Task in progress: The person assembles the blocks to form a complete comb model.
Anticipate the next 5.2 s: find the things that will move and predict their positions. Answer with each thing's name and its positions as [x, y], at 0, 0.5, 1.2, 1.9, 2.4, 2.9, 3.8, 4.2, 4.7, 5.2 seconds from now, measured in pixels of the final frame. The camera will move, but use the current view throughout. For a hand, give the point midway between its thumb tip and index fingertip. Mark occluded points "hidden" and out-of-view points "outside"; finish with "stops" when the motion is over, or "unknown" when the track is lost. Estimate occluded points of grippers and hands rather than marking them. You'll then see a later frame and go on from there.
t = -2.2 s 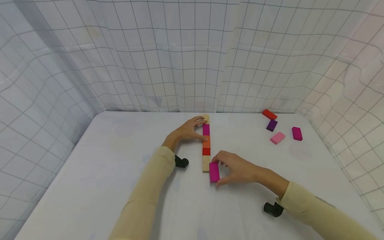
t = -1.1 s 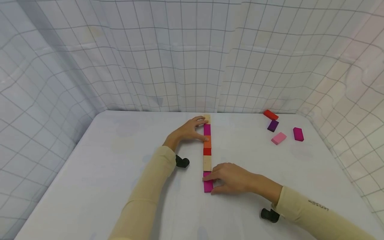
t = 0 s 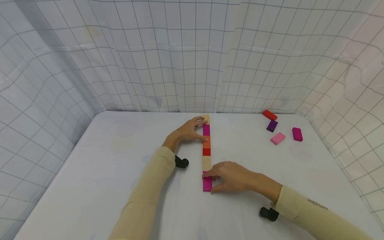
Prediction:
light pink block: [278, 139] [278, 139] [278, 138] [278, 138] [279, 139] [273, 134] [234, 118] [221, 119] [216, 118] [215, 117]
right hand: [201, 184] [211, 171] [242, 141] [268, 137] [270, 140] [264, 135] [227, 118] [215, 119] [209, 118] [208, 117]

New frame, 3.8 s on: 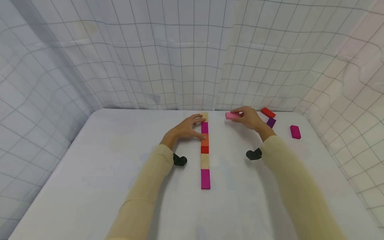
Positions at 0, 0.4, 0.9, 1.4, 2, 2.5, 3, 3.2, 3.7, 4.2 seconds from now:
light pink block: [233, 116] [220, 117] [215, 116] stops
right hand: [225, 116] [213, 117] [208, 116] [206, 115] [209, 115] [221, 112] [244, 112] [253, 110] [274, 113] [288, 124]

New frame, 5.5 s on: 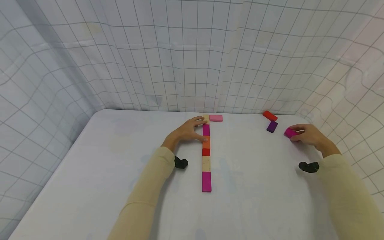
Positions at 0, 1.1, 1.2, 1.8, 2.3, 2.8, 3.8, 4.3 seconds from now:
magenta block: [292, 133] [256, 120] [252, 120] [232, 123] [220, 126] [216, 127] stops
right hand: [283, 133] [248, 121] [245, 121] [225, 123] [212, 125] [209, 126] stops

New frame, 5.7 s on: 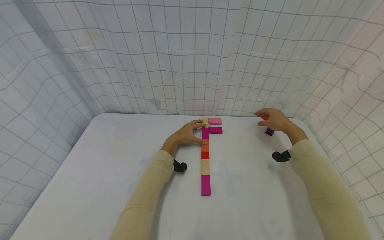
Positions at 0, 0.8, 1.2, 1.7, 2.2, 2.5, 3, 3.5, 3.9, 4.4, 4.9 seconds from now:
dark purple block: [270, 131] [271, 130] [270, 130] [271, 132] [263, 128] [256, 128] [241, 131] [229, 136] [220, 139] [216, 139] [215, 139]
right hand: [250, 119] [265, 129] [262, 132] [262, 133] [254, 130] [246, 130] [233, 133] [221, 137] [211, 140] [208, 140] [207, 140]

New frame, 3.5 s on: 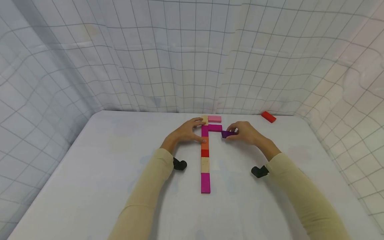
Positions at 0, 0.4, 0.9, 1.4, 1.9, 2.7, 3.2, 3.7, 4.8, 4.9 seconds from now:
dark purple block: [229, 134] [219, 137] [216, 137] stops
right hand: [221, 135] [211, 138] [208, 138] [207, 138] [207, 138] [219, 128] [234, 119] [250, 117] [266, 120] [266, 120]

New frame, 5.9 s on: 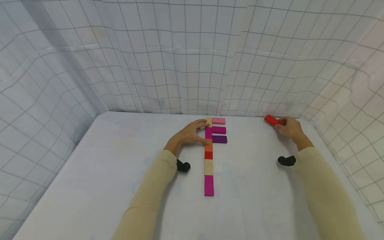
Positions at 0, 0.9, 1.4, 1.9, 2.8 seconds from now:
red block: [272, 121] [258, 122] [248, 128] [237, 138] [223, 149]
right hand: [271, 124] [257, 123] [247, 130] [236, 139] [222, 148]

